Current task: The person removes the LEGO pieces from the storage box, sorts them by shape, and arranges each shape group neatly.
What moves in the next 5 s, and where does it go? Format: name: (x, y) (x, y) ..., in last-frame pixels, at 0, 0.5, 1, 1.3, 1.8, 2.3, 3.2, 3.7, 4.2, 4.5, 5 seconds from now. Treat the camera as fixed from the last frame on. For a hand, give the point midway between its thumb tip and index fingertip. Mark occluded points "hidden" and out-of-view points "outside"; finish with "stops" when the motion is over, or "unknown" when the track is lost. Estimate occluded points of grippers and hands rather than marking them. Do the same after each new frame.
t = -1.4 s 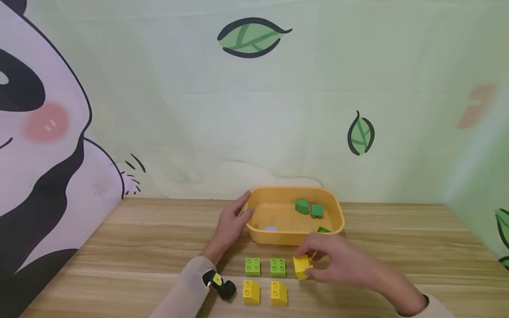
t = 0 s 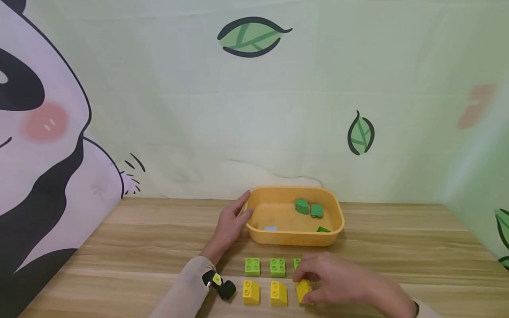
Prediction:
right hand: (291, 284) (292, 284) (293, 281) (291, 282) (291, 261) (283, 218) (272, 219) (269, 221) (268, 223) (268, 222) (270, 218)

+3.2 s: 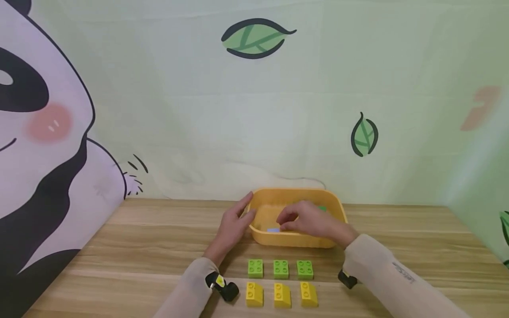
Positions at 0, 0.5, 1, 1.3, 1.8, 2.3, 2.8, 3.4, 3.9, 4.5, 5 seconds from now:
light blue square brick: (274, 231) (272, 231) (272, 231) (274, 229) (279, 226) (286, 217) (297, 217) (309, 235) (318, 249) (327, 264) (329, 268)
right hand: (274, 221) (272, 223) (270, 225) (271, 223) (273, 219) (280, 211) (291, 211) (303, 227) (311, 238) (316, 252) (319, 254)

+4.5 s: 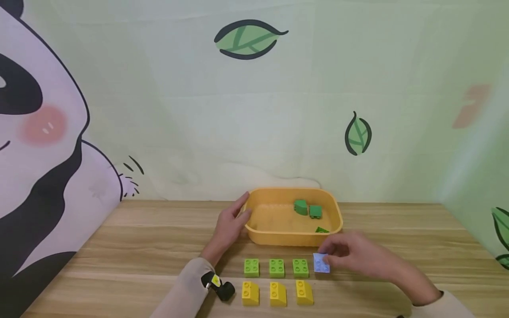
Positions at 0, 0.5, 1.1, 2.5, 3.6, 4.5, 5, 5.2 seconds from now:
right hand: (311, 251) (314, 253) (313, 252) (315, 260) (319, 236) (308, 219) (306, 222) (306, 223)

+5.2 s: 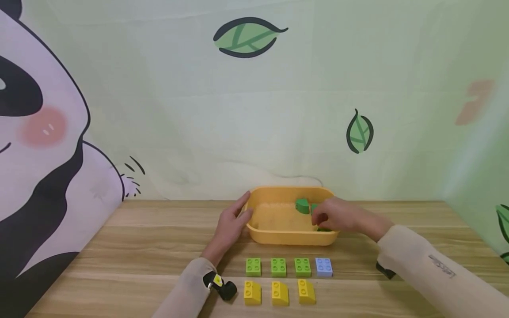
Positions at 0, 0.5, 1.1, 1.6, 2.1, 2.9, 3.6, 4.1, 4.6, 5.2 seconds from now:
lime green square brick: (324, 230) (316, 227) (313, 227) (309, 212) (312, 207) (326, 223) (337, 237) (342, 246) (345, 256) (345, 265)
right hand: (308, 222) (305, 217) (300, 221) (298, 209) (303, 205) (317, 217) (328, 231) (331, 239) (334, 249) (334, 257)

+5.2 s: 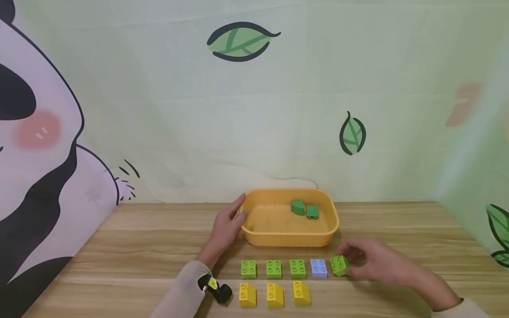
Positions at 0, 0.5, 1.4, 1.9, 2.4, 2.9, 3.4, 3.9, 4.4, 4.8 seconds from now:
right hand: (329, 258) (331, 260) (331, 261) (330, 259) (326, 230) (308, 207) (298, 202) (291, 203) stops

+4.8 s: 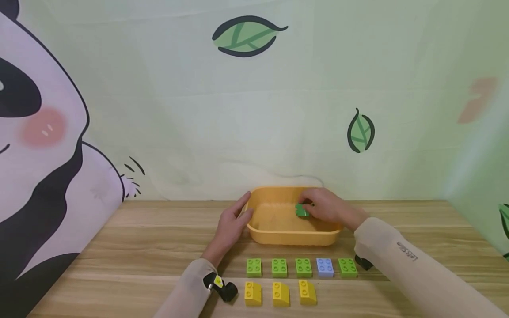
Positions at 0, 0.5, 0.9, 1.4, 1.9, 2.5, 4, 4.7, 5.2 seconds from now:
dark green curved brick: (302, 210) (303, 209) (306, 205) (309, 209) (318, 222) (328, 244) (328, 277) (328, 288) (330, 291)
right hand: (294, 203) (294, 207) (296, 203) (300, 206) (309, 219) (318, 240) (318, 270) (321, 279) (324, 282)

